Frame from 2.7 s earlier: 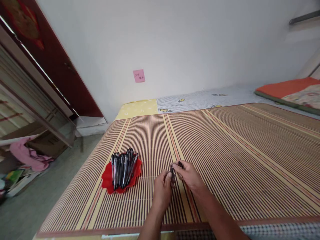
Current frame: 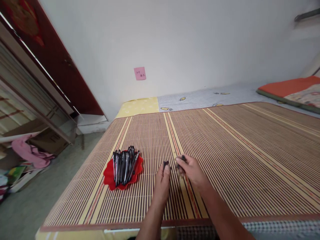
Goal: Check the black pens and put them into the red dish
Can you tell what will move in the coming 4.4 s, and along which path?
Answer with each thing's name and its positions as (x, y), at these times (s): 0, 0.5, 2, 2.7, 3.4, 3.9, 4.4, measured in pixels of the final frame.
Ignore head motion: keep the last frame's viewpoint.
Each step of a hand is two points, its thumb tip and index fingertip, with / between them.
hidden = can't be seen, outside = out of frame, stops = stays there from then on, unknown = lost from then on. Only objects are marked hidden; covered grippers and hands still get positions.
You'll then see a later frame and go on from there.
black pen barrel: (157, 168) (150, 165) (156, 163) (156, 161) (156, 161) (156, 161) hidden
thin pen ink refill: (178, 172) (161, 168) (158, 163) (158, 163) (158, 163) (158, 163) hidden
black pen cap: (183, 159) (165, 153) (164, 157) (161, 154) (158, 153) (158, 153) hidden
right hand: (175, 158)/(177, 162) (159, 154)/(164, 157) (163, 161)/(162, 156) (164, 156)/(159, 151) (170, 168)/(171, 176) (181, 167)/(170, 170) (183, 163)/(172, 165)

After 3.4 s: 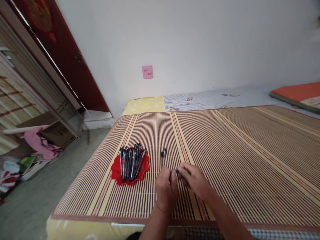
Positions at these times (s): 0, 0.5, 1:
left hand: (171, 171)/(176, 178) (164, 165)/(179, 165) (172, 163)/(173, 152)
right hand: (177, 167)/(178, 175) (189, 167)/(177, 169) (191, 163)/(178, 164)

